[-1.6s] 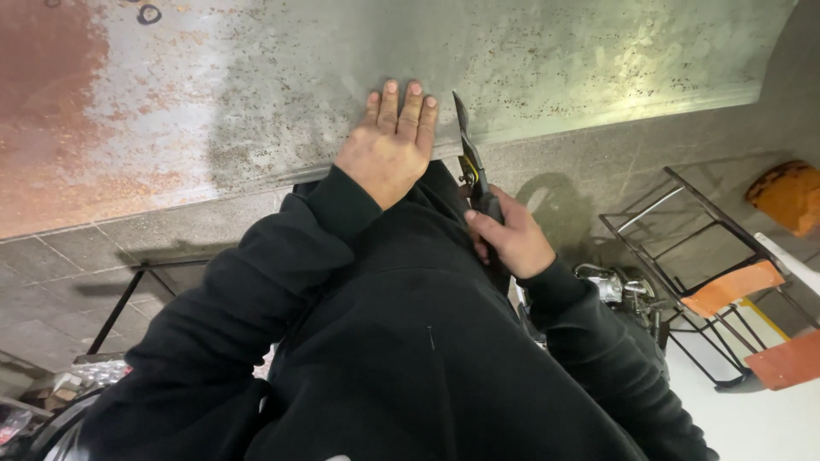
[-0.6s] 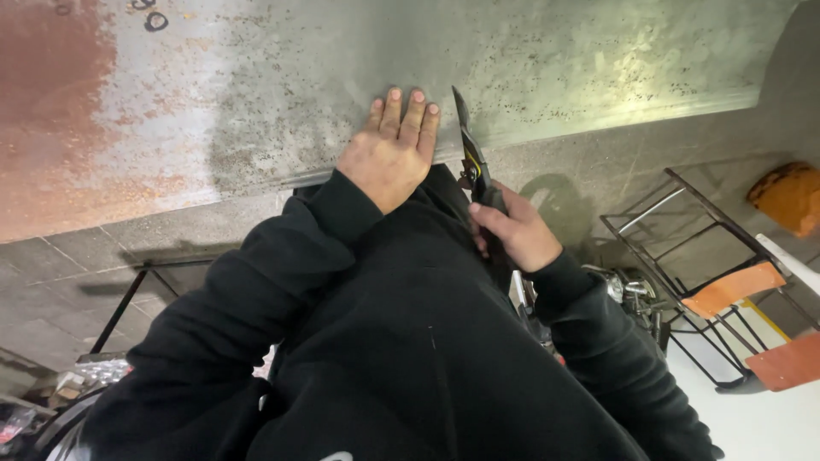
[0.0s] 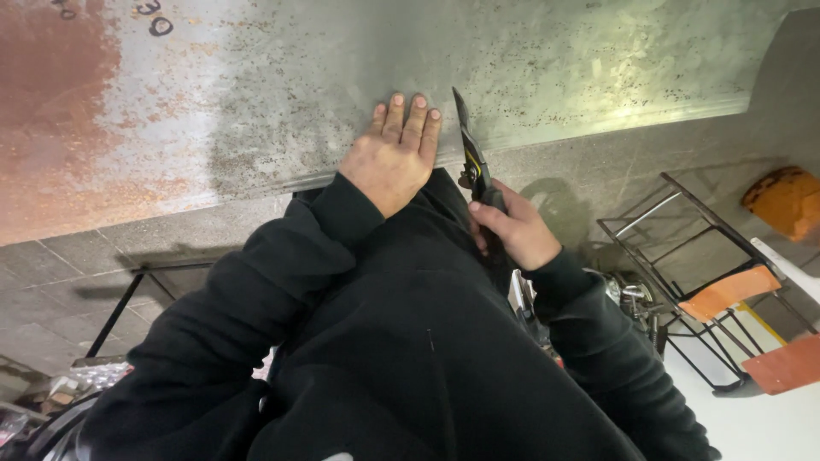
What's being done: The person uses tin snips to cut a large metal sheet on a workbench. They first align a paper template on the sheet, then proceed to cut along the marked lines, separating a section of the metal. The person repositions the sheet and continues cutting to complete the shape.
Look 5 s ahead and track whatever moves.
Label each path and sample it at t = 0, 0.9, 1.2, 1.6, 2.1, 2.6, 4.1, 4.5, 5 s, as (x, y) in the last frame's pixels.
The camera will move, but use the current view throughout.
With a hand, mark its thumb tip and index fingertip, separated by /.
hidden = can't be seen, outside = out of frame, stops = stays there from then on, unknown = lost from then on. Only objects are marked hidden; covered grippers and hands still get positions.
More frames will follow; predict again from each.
black and yellow tin snips: (477, 175) (479, 171) (479, 172) (480, 173) (477, 175) (479, 172) (481, 165) (481, 161) (484, 158)
left hand: (418, 145)/(427, 109) (420, 149)/(431, 111) (422, 151)/(433, 112) (422, 153)/(433, 116) (423, 156)/(433, 118) (423, 156)/(434, 121) (426, 156)/(438, 119) stops
right hand: (474, 204)/(466, 193) (471, 205)/(464, 194) (476, 200)/(468, 199) (471, 194)/(468, 197) (468, 196)/(468, 194) (469, 192)/(468, 191) (471, 185)/(466, 182) (469, 183)/(469, 178) (473, 176)/(471, 178)

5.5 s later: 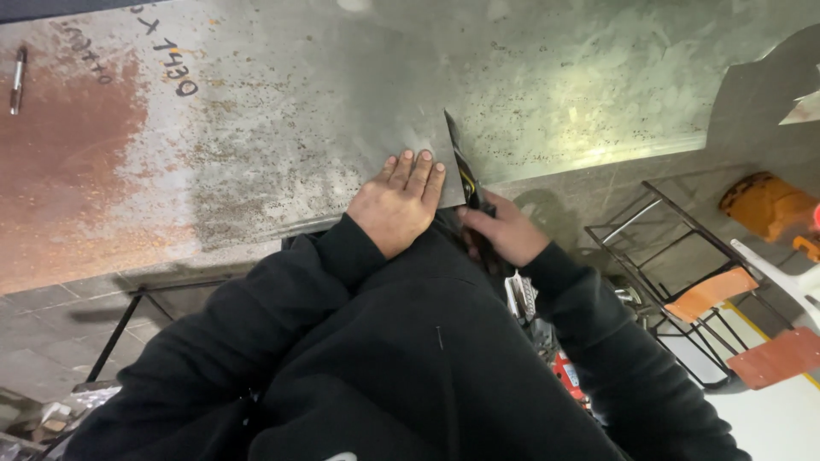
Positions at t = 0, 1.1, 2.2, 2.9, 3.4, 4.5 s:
black and yellow tin snips: (471, 191) (526, 244) (464, 237) (410, 258) (426, 198) (426, 159)
left hand: (424, 194)/(433, 163) (408, 188)/(421, 162) (290, 313)/(282, 309) (429, 258)/(415, 229) (449, 204)/(430, 182) (448, 158)/(429, 140)
right hand: (463, 211)/(462, 211) (533, 276)/(524, 253) (477, 272)/(458, 233) (436, 327)/(426, 253) (432, 264)/(432, 214) (426, 221)/(430, 185)

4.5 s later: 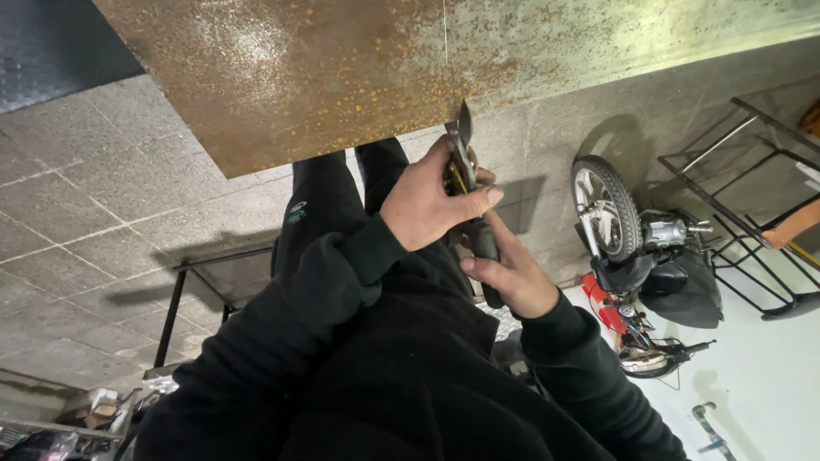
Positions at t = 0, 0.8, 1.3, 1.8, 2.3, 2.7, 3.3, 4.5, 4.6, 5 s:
left hand: (494, 199)/(468, 165) (495, 195)/(469, 158) (491, 192)/(469, 159) (493, 191)/(470, 158) (493, 189)/(470, 158) (492, 190)/(469, 161) (483, 186)/(468, 142) (411, 113)/(425, 103) stops

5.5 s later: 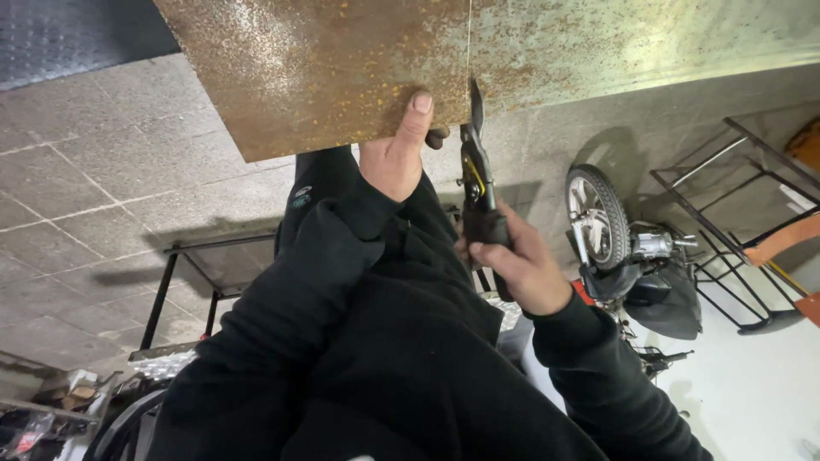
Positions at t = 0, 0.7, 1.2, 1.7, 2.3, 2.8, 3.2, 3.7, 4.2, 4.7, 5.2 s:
black and yellow tin snips: (477, 179) (470, 178) (474, 177) (479, 183) (490, 197) (476, 206) (488, 205) (498, 194) (515, 176) (513, 173) (508, 171)
left hand: (421, 101)/(435, 100) (415, 104)/(427, 107) (417, 103)/(430, 107) (427, 108)/(437, 101) (435, 148)/(442, 137) (402, 204)/(421, 204) (401, 184)/(423, 186) (411, 155)/(431, 154) (453, 121)/(456, 118) (459, 103)/(468, 93) (457, 94)/(467, 68)
right hand: (477, 247)/(467, 214) (468, 237)/(463, 215) (471, 237)/(464, 212) (479, 243)/(469, 213) (490, 264)/(477, 208) (490, 277)/(464, 227) (497, 276)/(474, 223) (505, 265)/(482, 216) (520, 248)/(501, 197) (516, 246)/(499, 191) (513, 245)/(494, 189)

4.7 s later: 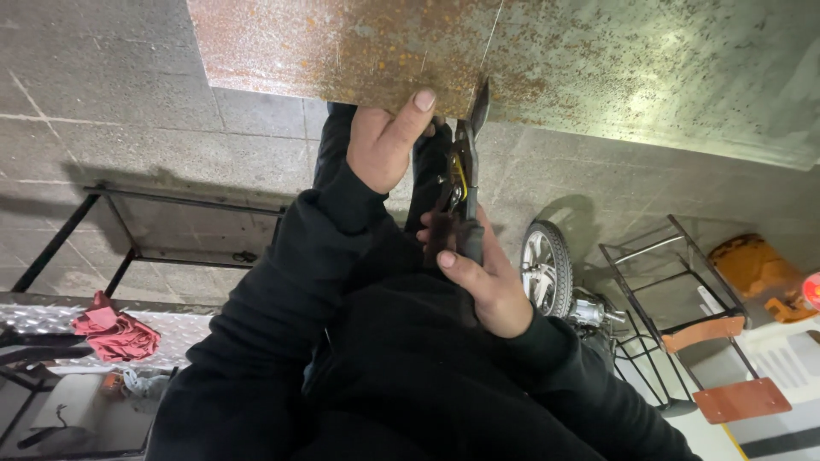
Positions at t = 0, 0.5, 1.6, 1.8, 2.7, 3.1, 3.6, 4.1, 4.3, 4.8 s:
black and yellow tin snips: (461, 184) (456, 180) (450, 153) (450, 145) (453, 141) (452, 146) (453, 144) (456, 139) (455, 133) (458, 133)
left hand: (424, 94)/(436, 92) (424, 85)/(441, 66) (431, 46)/(440, 49) (431, 45)/(438, 55) (435, 41)/(441, 54) (431, 39)/(440, 42) (431, 44)/(439, 55) (431, 50)/(439, 58) (428, 46)/(439, 55) (430, 44)/(437, 62)
right hand: (445, 258)/(444, 202) (442, 255)/(439, 197) (431, 213)/(426, 206) (429, 209)/(426, 202) (425, 192)/(426, 192) (426, 193)/(430, 160) (428, 189)/(430, 162) (437, 183)/(436, 165) (439, 178)/(437, 177) (432, 175)/(432, 150)

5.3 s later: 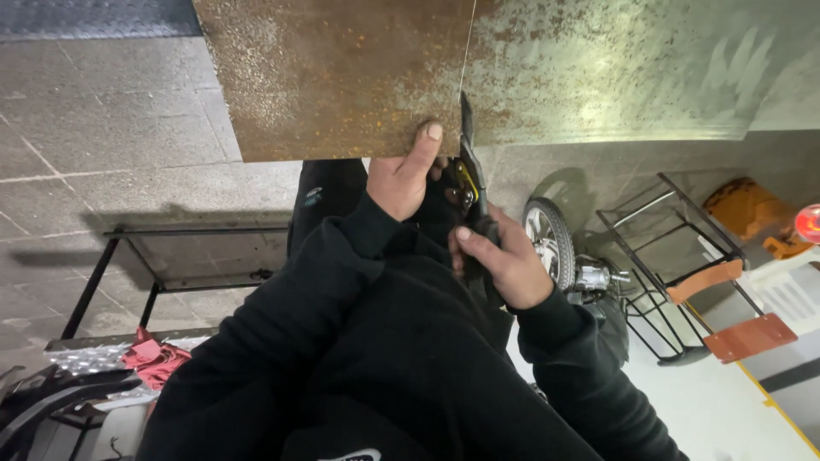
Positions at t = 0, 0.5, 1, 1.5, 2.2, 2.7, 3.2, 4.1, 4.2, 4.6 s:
black and yellow tin snips: (469, 188) (469, 186) (469, 180) (468, 182) (469, 181) (476, 187) (475, 220) (480, 198) stops
left hand: (433, 129)/(439, 127) (434, 131)/(442, 139) (432, 130)/(441, 136) (433, 132)/(441, 138) (434, 134)/(441, 139) (433, 194)/(421, 194) (411, 152)/(434, 113) (425, 161)/(438, 120) stops
right hand: (460, 230)/(453, 215) (454, 232)/(448, 206) (459, 225)/(447, 201) (454, 226)/(446, 201) (458, 222)/(447, 201) (461, 236)/(456, 211) (464, 258)/(456, 227) (470, 234)/(460, 219) stops

